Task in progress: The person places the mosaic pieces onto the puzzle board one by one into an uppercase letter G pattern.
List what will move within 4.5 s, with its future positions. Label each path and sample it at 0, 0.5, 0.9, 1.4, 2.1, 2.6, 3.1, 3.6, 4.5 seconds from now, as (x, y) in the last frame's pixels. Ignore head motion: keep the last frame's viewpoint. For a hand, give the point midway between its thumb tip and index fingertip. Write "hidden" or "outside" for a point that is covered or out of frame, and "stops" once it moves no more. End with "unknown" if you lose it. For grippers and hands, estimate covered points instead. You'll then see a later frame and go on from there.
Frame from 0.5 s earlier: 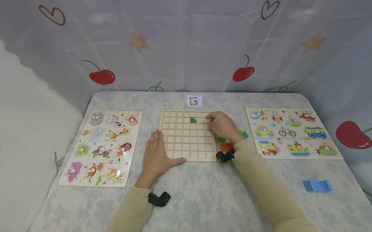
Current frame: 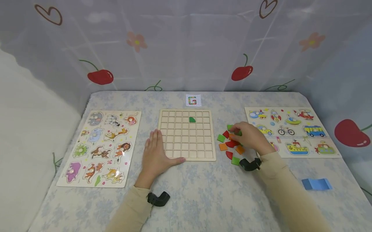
orange square tile: (232, 137) (233, 136) (226, 128) (191, 119) (185, 119) stops
light green square tile: (230, 128) (230, 128) (230, 128) (230, 128) (230, 128) (230, 128) (230, 128) (232, 126) (179, 118)
right hand: (231, 135) (234, 137) (228, 128) (193, 118) (186, 119) (197, 123) (229, 128) (231, 128) (179, 119)

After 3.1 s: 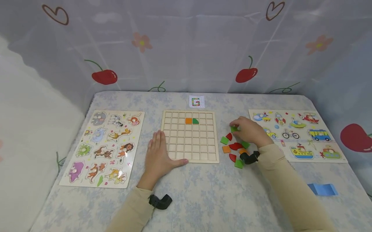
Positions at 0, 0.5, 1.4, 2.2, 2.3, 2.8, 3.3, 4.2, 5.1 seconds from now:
light green square tile: (234, 129) (236, 129) (182, 119) stops
dark green quarter-circle tile: (247, 137) (247, 137) (247, 137) (247, 137) (247, 137) (247, 137) (247, 137) (247, 136) (224, 125)
right hand: (232, 130) (235, 130) (182, 120) (182, 120) (182, 120) (187, 121) (229, 127) (249, 138) (226, 126)

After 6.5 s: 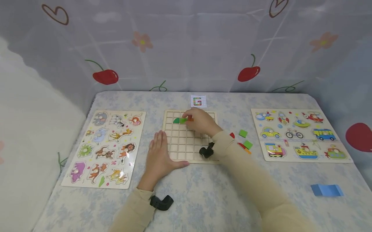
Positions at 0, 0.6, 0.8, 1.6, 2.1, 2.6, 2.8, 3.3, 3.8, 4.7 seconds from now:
light green square tile: (243, 133) (244, 132) (244, 132) (226, 125) (191, 123) (175, 126) stops
orange square tile: (229, 149) (229, 149) (229, 149) (229, 149) (229, 149) (229, 149) (229, 149) (229, 149) (229, 149) (201, 133)
right hand: (186, 121) (233, 129) (240, 133) (227, 125) (191, 123) (176, 126) (176, 128) (208, 133) (230, 150) (203, 133)

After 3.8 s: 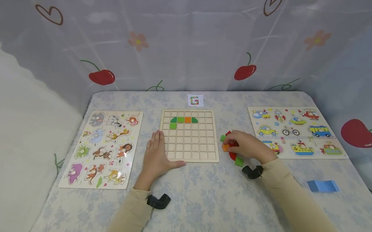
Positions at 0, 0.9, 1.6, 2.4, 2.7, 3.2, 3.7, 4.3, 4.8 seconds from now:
orange square tile: (226, 148) (199, 132) (173, 130) stops
light green square tile: (223, 139) (223, 139) (223, 139) (223, 139) (224, 138) (225, 138) (223, 138) (189, 133) (174, 137)
right hand: (228, 149) (200, 132) (174, 131) (178, 134) (197, 132) (225, 139) (224, 139) (190, 133) (175, 136)

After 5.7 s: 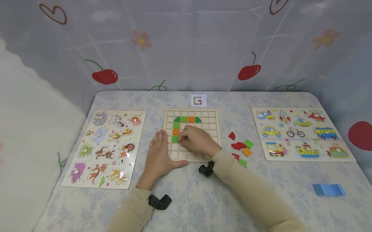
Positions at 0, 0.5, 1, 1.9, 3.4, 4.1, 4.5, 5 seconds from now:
red quarter-circle tile: (232, 136) (232, 136) (232, 135) (234, 137) (176, 142) (174, 144) stops
right hand: (182, 143) (220, 134) (232, 135) (235, 139) (175, 145) (174, 147) (176, 148) (190, 146)

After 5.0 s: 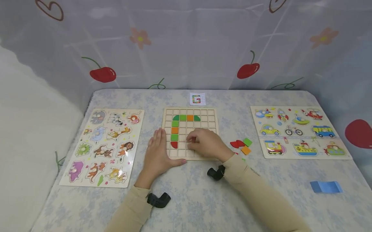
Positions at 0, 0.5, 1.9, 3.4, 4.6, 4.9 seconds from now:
light green square tile: (247, 142) (244, 140) (234, 136) (181, 145) stops
orange square tile: (246, 150) (246, 150) (246, 150) (246, 150) (245, 150) (238, 146)
right hand: (189, 144) (234, 140) (234, 136) (185, 147) (246, 153) (237, 148)

